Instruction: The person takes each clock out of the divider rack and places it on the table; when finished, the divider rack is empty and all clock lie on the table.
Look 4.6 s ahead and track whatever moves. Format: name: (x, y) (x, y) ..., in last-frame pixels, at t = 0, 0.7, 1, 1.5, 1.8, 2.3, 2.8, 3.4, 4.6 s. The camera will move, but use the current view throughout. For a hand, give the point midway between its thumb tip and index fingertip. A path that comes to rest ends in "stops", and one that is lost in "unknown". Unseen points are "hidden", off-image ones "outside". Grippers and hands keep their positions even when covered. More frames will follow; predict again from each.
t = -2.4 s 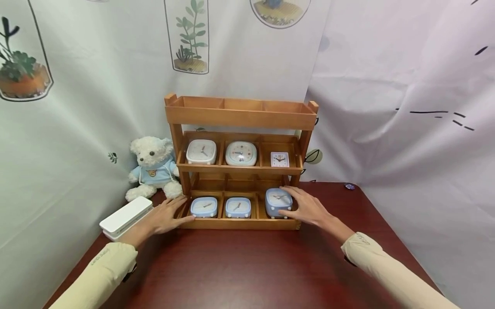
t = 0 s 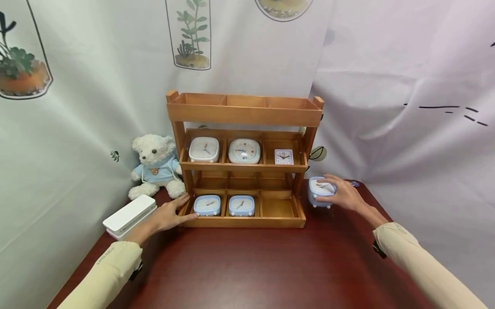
light blue alarm clock: (241, 205) (241, 205) (241, 205) (241, 205) (241, 205) (241, 205) (241, 205) (241, 205) (251, 197)
right hand: (316, 191) (308, 190) (309, 188) (310, 189) (305, 194) (283, 200) (260, 199) (239, 205) (247, 201)

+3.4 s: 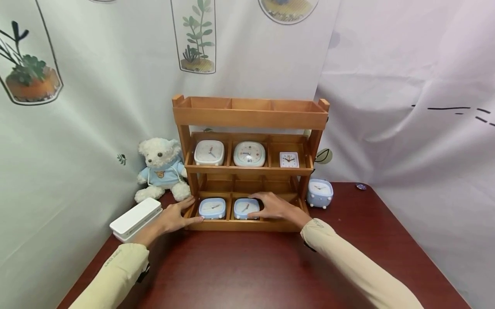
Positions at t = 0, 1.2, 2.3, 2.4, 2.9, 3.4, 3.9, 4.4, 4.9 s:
light blue alarm clock: (246, 209) (256, 200) (326, 218) (329, 219) (339, 225) (345, 218) (347, 208) (342, 203) (342, 202)
right hand: (244, 209) (252, 204) (325, 223) (328, 223) (337, 230) (346, 222) (347, 210) (343, 205) (342, 203)

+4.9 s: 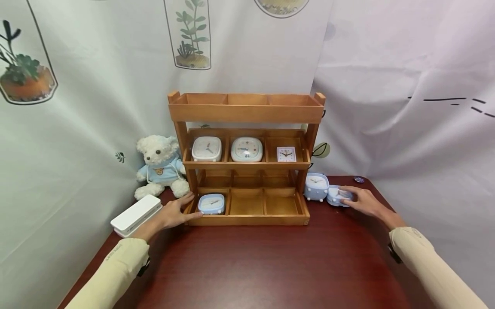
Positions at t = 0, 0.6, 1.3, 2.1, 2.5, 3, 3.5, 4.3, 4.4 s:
light blue alarm clock: (211, 203) (211, 203) (211, 203) (211, 203) (211, 203) (211, 203) (211, 204) (216, 196) (220, 195)
right hand: (340, 197) (328, 193) (281, 195) (239, 200) (216, 202) (205, 205) (203, 207) (209, 198) (213, 197)

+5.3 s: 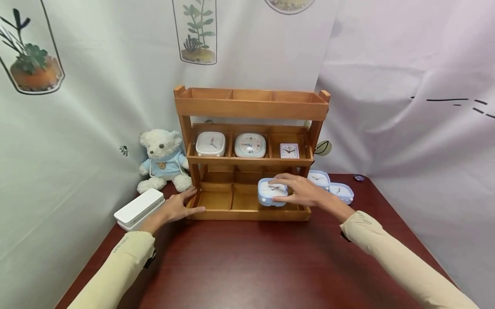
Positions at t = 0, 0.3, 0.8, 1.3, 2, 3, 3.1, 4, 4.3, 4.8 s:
light blue alarm clock: (272, 191) (293, 190) (318, 195) (326, 201) (322, 208) stops
right hand: (268, 193) (289, 192) (316, 197) (324, 204) (320, 212) (321, 207) (321, 204) (310, 155) (295, 148) (283, 145)

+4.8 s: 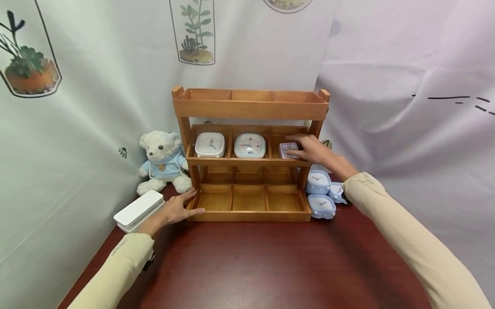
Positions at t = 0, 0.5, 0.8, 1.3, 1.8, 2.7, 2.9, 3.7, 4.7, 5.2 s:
small square lilac clock: (289, 150) (290, 150) (291, 151) (296, 148) (315, 153) (344, 194) (348, 201) (349, 214) (347, 215) (345, 214)
right hand: (283, 145) (284, 147) (285, 146) (293, 141) (315, 147) (342, 189) (346, 196) (348, 210) (346, 219) (345, 212)

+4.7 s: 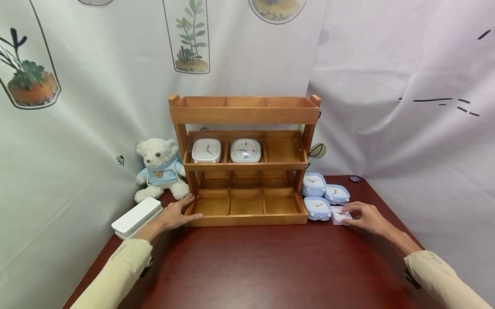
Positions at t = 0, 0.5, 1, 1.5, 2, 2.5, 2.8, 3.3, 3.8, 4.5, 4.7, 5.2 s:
white oval alarm clock: (245, 151) (245, 151) (245, 151) (245, 151) (245, 151) (245, 151) (245, 151) (245, 149) (245, 150) (251, 147) (256, 146) (272, 153)
right hand: (342, 220) (341, 213) (321, 194) (295, 173) (273, 155) (249, 144) (239, 144) (239, 146) (239, 144) (248, 139) (252, 139) (270, 145)

